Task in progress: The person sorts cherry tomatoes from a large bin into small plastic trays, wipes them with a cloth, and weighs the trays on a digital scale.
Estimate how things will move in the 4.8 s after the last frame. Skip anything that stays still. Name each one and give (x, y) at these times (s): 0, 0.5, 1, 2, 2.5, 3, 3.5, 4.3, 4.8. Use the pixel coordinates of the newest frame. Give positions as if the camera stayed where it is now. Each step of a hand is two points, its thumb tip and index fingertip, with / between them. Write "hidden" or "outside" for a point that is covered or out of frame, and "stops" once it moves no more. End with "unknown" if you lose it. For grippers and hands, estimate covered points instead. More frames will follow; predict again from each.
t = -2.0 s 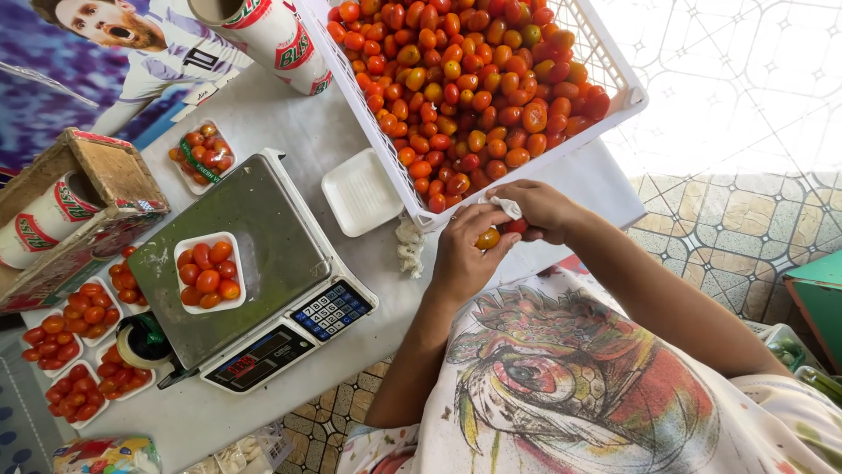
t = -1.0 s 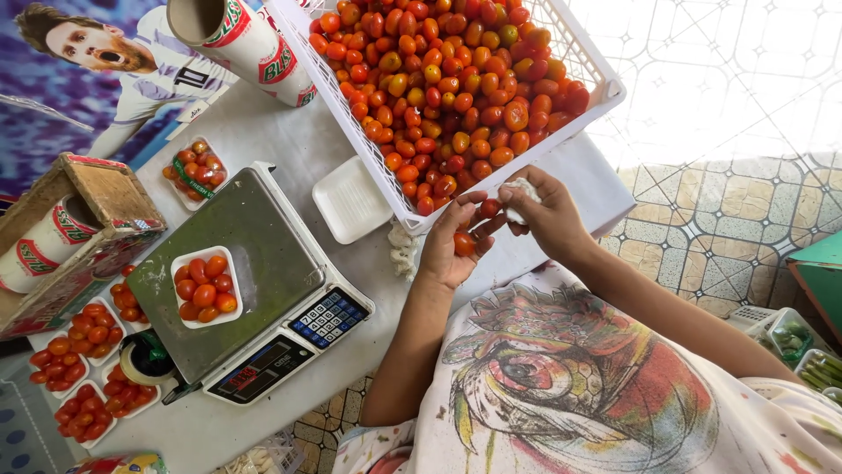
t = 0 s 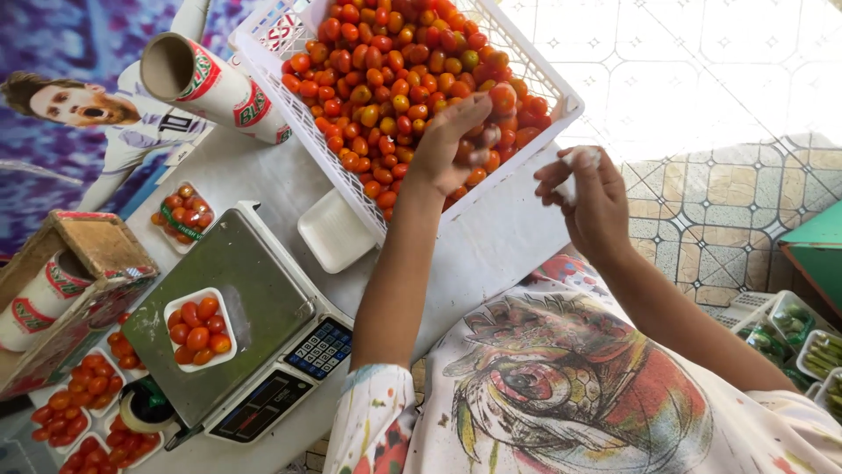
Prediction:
crumpled white cloth: (574, 171) (461, 169) (471, 161) (448, 191) (439, 205) (463, 235) (453, 239) (481, 234) (476, 235)
yellow-orange cherry tomato: (444, 216) (443, 189) (436, 199) (421, 218) (415, 239) (427, 263) (303, 303) (151, 353) (207, 327)
plump red cherry tomato: (501, 99) (472, 135) (443, 171) (445, 195) (431, 215) (445, 239) (291, 283) (159, 344) (182, 344)
left hand: (496, 102)/(507, 100) (473, 181)/(461, 162) (446, 193)/(439, 152) (443, 203)/(447, 174) (451, 225)/(433, 199) (449, 250)/(426, 236) (307, 286)/(292, 277) (166, 338)/(162, 338) (188, 336)/(187, 345)
right hand: (579, 152)/(562, 159) (450, 154)/(434, 136) (464, 145)/(438, 135) (448, 167)/(427, 161) (433, 197)/(420, 190) (440, 233)/(452, 240) (436, 228)/(444, 247) (466, 225)/(469, 240) (461, 226)/(465, 239)

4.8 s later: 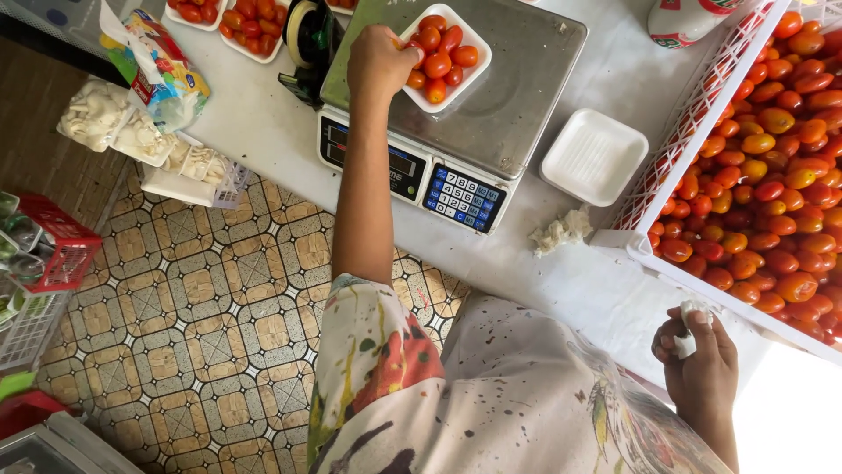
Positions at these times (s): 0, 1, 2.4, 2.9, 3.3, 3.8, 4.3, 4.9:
crumpled white cloth: (689, 329) (688, 332) (687, 329) (684, 322) (691, 334) (679, 339) (685, 350) (687, 347)
yellow-orange cherry tomato: (450, 75) (590, 195) (451, 49) stops
left hand: (418, 52)/(405, 54) (595, 200)/(605, 196) unknown
right hand: (692, 310)/(673, 317) (689, 312)/(673, 319) (687, 308)/(673, 315) (686, 304)/(669, 308) (692, 312)/(677, 319) (681, 322)/(665, 322) (691, 334)/(673, 335) (692, 331)/(674, 333)

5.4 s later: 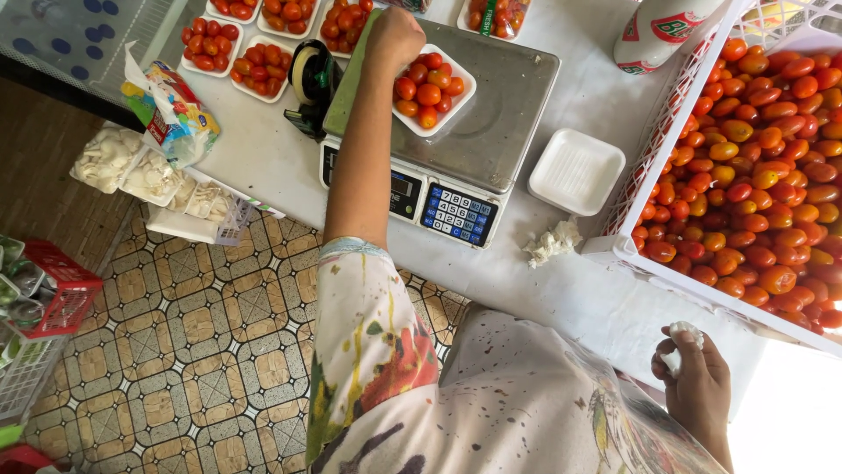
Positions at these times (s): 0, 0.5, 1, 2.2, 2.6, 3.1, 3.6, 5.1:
crumpled white cloth: (679, 345) (675, 347) (664, 404) hidden hidden hidden hidden hidden
left hand: (414, 38)/(423, 43) (274, 59)/(279, 77) (293, 248)/(298, 250) (370, 43)/(373, 24) (358, 98)/(364, 94) (368, 51)/(379, 51) (412, 55)/(420, 45) (404, 52)/(407, 51)
right hand: (681, 329)/(665, 332) (675, 330)/(667, 332) (670, 375)/(661, 391) (461, 45)/(450, 26) (466, 65)/(467, 56) (444, 61)/(444, 44) (436, 64)/(434, 48) (456, 25)/(460, 36)

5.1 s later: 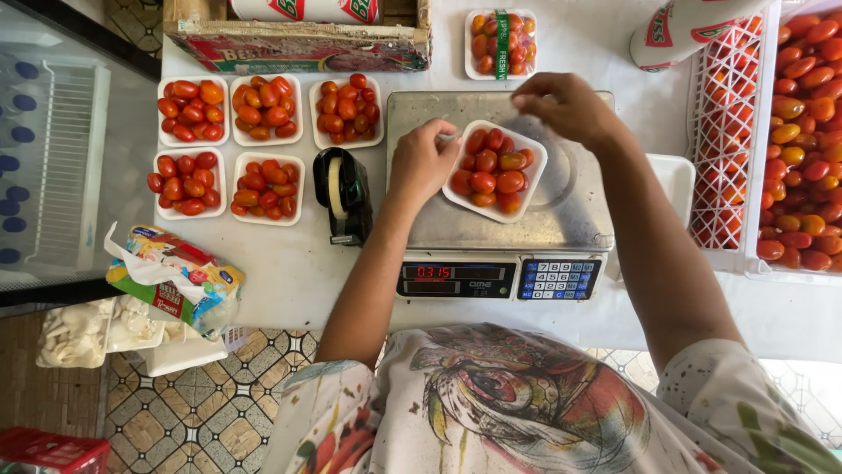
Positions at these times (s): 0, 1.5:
white tray of cherry tomatoes: (495, 171) (502, 142)
left hand: (459, 143)/(456, 138) (445, 194)/(443, 177)
right hand: (516, 101)/(515, 107) (536, 195)/(530, 194)

